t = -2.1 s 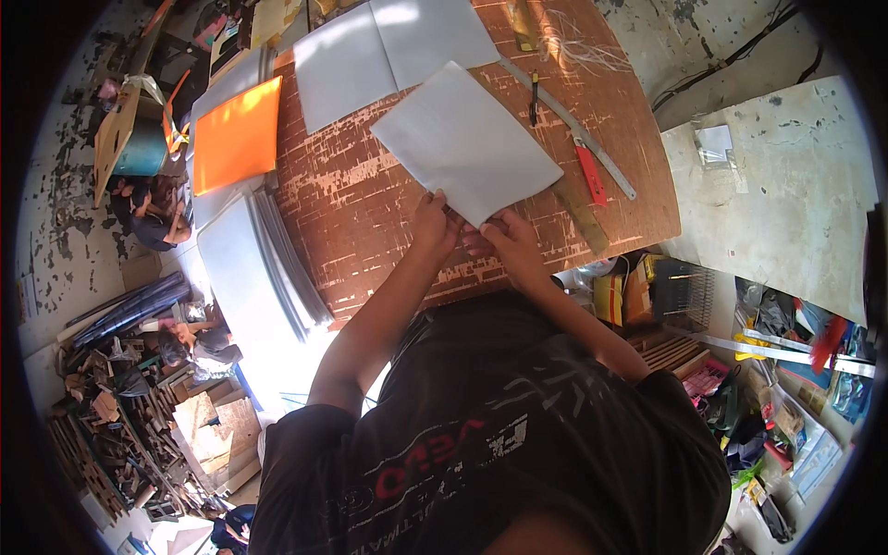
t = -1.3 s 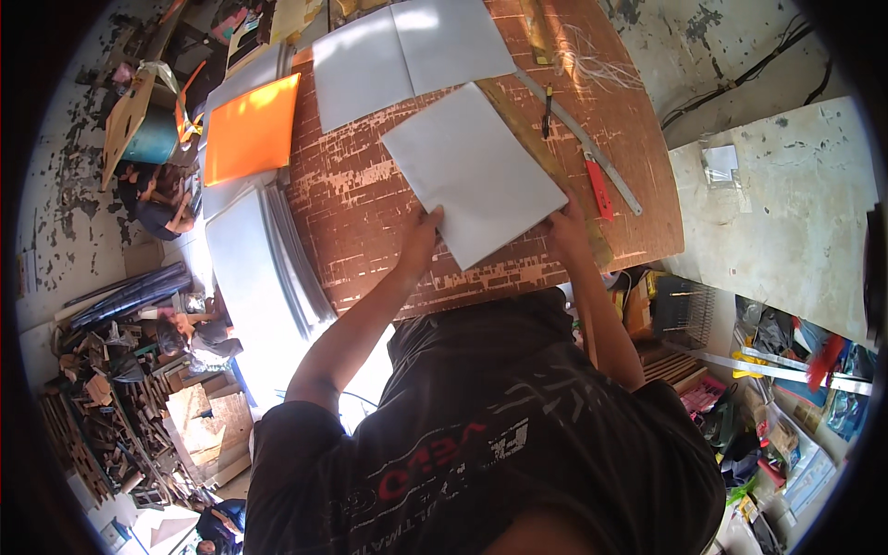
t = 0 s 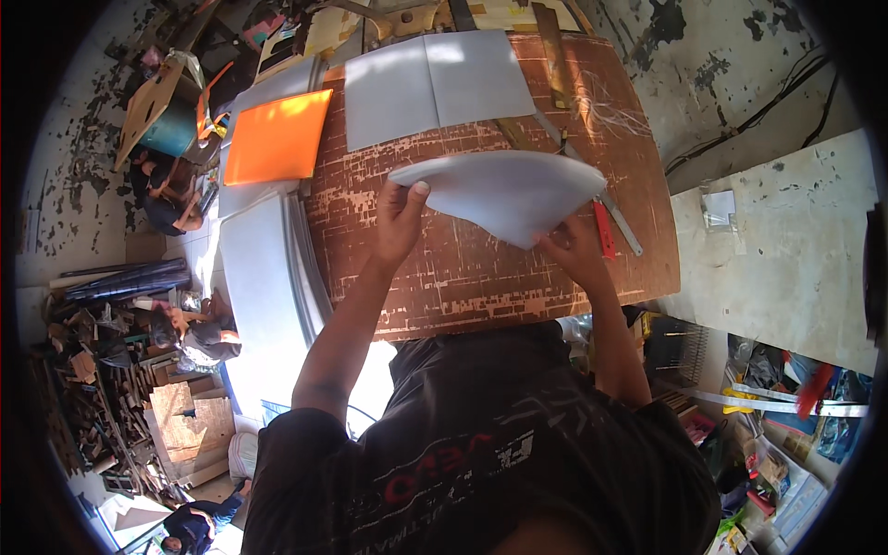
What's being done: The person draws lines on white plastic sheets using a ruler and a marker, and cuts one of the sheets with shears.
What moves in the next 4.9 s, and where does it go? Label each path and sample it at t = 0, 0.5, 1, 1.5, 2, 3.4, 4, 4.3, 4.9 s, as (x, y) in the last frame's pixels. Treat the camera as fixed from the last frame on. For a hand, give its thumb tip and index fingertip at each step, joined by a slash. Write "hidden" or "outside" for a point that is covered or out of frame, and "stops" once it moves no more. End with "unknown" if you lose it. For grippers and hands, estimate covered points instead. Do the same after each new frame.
white folded plastic sheet: (505, 191) (504, 213) (497, 212) (495, 218) (497, 221) (476, 216) (487, 205) (454, 198) (427, 223)
left hand: (423, 181)/(427, 161) (404, 178)/(424, 142) (391, 171)/(419, 142) (391, 181)/(416, 142) (388, 176)/(393, 129) (450, 193)/(447, 157) (430, 175)/(436, 140) (367, 155)/(377, 140) (409, 110)/(416, 99)
right hand: (538, 232)/(543, 209) (537, 224)/(537, 198) (535, 230)/(529, 204) (534, 231)/(528, 212) (533, 228)/(528, 202) (512, 294)/(527, 191) (545, 223)/(548, 206) (579, 184)/(572, 175) (510, 254)/(508, 245)

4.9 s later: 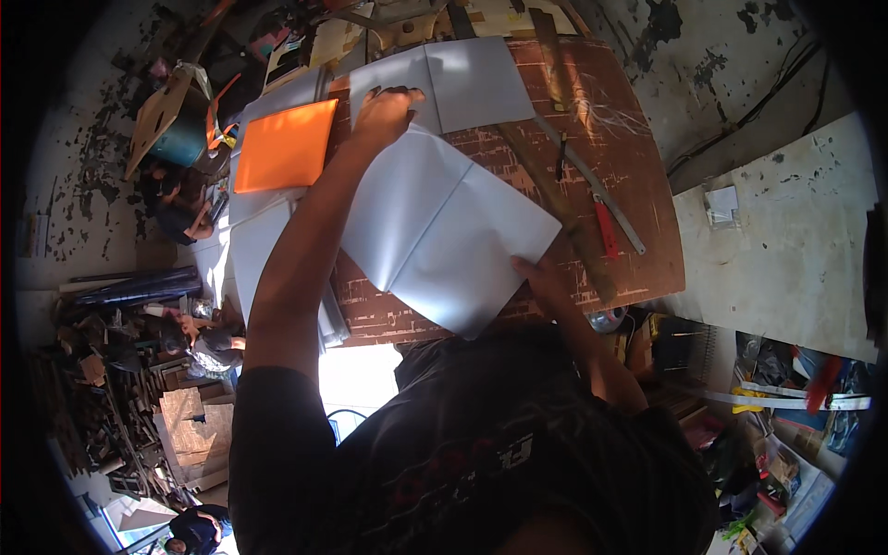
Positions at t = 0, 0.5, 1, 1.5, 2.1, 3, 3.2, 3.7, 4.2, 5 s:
white folded plastic sheet: (433, 226) (457, 236) (455, 237) (449, 230) stops
thin steel ruler: (594, 182) (594, 182) (594, 182) (594, 182) (594, 182) (580, 160) (578, 158) (622, 150) (593, 145) (484, 140)
black marker with yellow band: (561, 157) (561, 157) (561, 157) (561, 157) (561, 157) (579, 148) (576, 146) (629, 141) (621, 142) (486, 125)
left hand: (414, 116)/(420, 105) (477, 223)/(462, 191) unknown
right hand: (515, 255)/(513, 247) (535, 283)/(527, 282) (537, 294)/(531, 298) (538, 293)/(537, 296) (561, 177)/(570, 169) (574, 156)/(585, 145) (569, 159)/(582, 146) (621, 143)/(623, 144) (604, 140)/(616, 142) (482, 134)/(493, 126)

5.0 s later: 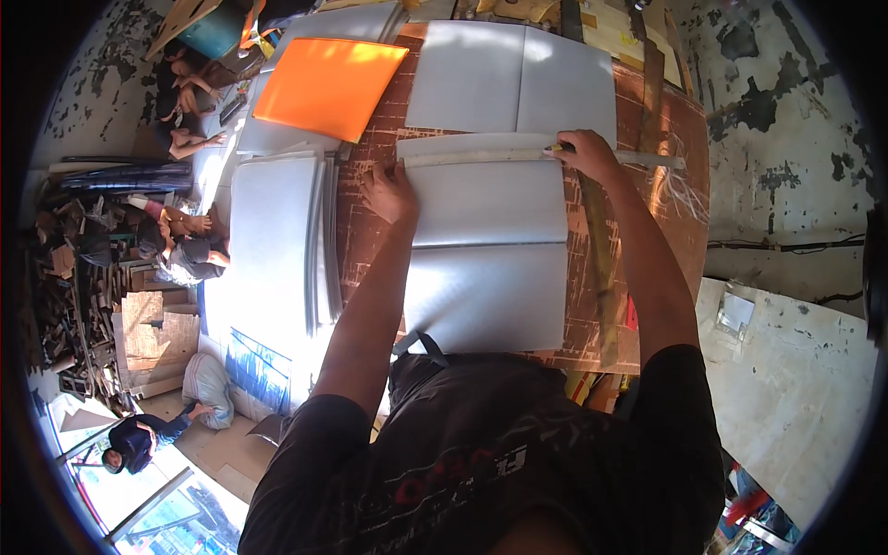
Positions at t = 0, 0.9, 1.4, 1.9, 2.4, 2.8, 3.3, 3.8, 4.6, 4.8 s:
thin steel ruler: (548, 155) (541, 154) (540, 152) (538, 154) (538, 154) (538, 154) (535, 153) (534, 152) (589, 249) (578, 297)
black marker with yellow band: (562, 147) (604, 133) (589, 135) (581, 129) (578, 130) (577, 128) (565, 161) (560, 158) (618, 282) (611, 324)
left hand: (401, 161)/(388, 164) (396, 161)/(387, 166) (397, 157)/(386, 163) (396, 157)/(385, 165) (396, 159)/(385, 165) (396, 159)/(386, 164) (396, 157)/(383, 165) (392, 155)/(383, 159) (380, 206)/(378, 208) (396, 260)/(389, 266)
right hand: (550, 150)/(563, 145) (600, 126)/(594, 124) (563, 134)/(565, 135) (558, 137)/(560, 139) (557, 136)/(559, 138) (556, 135)/(559, 138) (574, 145)/(571, 134) (564, 149)/(561, 140) (616, 256)/(621, 252) (605, 303)/(614, 296)

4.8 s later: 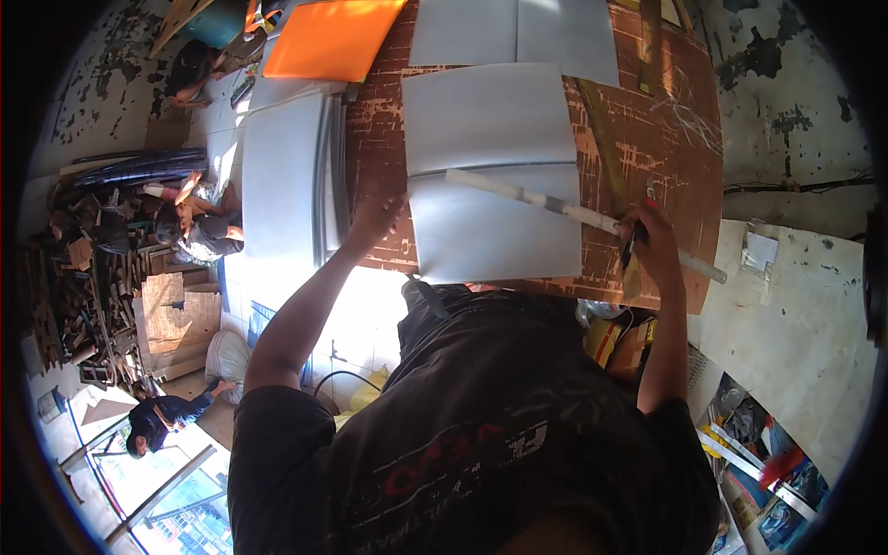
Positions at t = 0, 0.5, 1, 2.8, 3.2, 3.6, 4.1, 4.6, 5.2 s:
thin steel ruler: (594, 219) (587, 267) (566, 263) (584, 262) (582, 250) (576, 250) (575, 250) stops
black marker with yellow band: (630, 244) (618, 281) (592, 276) (602, 270) (610, 263) (604, 263) (602, 261) stops
left hand: (406, 193)/(400, 201) (425, 263)/(414, 271) (417, 265)/(416, 267) (487, 234)/(486, 193) (443, 252)/(458, 220) (420, 261)/(435, 222) (414, 274)/(434, 226) stops
right hand: (623, 225)/(631, 218) (610, 265)/(617, 251) (583, 260)/(590, 248) (591, 250)/(597, 244) (594, 242)/(604, 238) (589, 242)/(599, 237) (583, 243)/(595, 237) stops

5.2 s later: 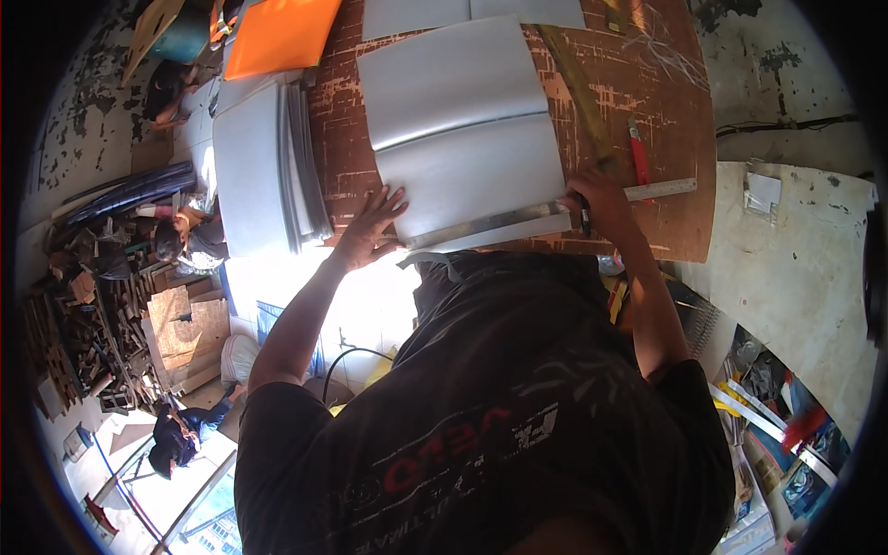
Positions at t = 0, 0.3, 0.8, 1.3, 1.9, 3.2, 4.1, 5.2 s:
white folded plastic sheet: (461, 130) (461, 130) (461, 130) (461, 130) (461, 130) (461, 130) (459, 132) (453, 159)
thin steel ruler: (554, 207) (554, 208) (556, 208) (556, 208) (556, 208) (558, 210) (656, 99) (658, 103)
black marker with yellow band: (584, 215) (587, 215) (600, 183) (581, 170) (577, 170) (588, 224) (659, 129) (654, 126)
right hand: (563, 199)/(573, 189) (569, 198)/(580, 187) (577, 181)/(572, 179) (562, 185)/(566, 182) (561, 187)/(564, 185) (582, 204)/(580, 194) (658, 124)/(669, 107) (622, 165)/(640, 153)

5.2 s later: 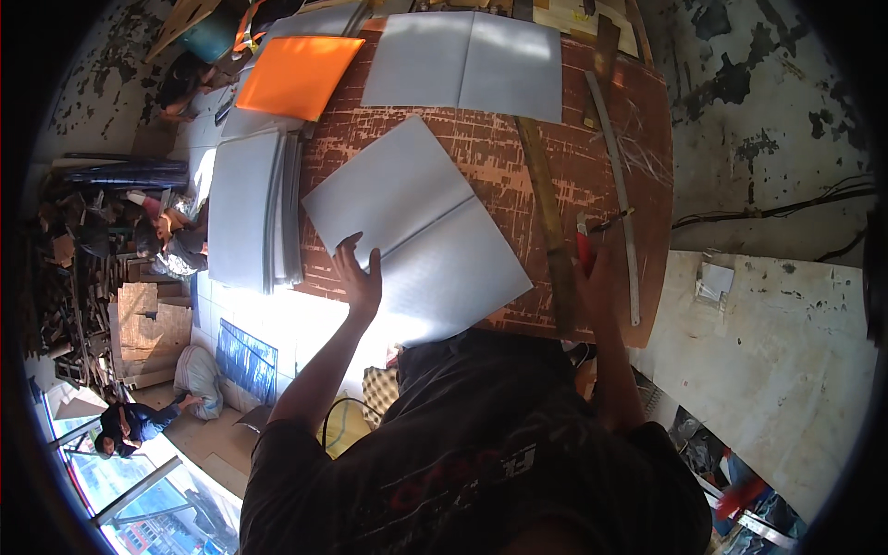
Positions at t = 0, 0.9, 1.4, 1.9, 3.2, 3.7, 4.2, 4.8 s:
red utility knife: (584, 247) (573, 288) (596, 336) (561, 325) (543, 297) (543, 297) (533, 314) (530, 316)
wide brass-colored straightedge: (549, 219) (549, 219) (559, 229) (491, 240) (477, 228) stops
left hand: (375, 247)/(360, 232) (452, 182)/(427, 156) (450, 181)/(426, 156) (437, 183)/(417, 159) (458, 189)/(438, 159) stops
right hand: (574, 255)/(594, 244) (548, 297)/(577, 284) (574, 329)/(584, 318) (541, 322)/(547, 315) (525, 299)/(542, 292) (524, 300)/(543, 296) (520, 314)/(537, 297) (517, 317)/(534, 296)

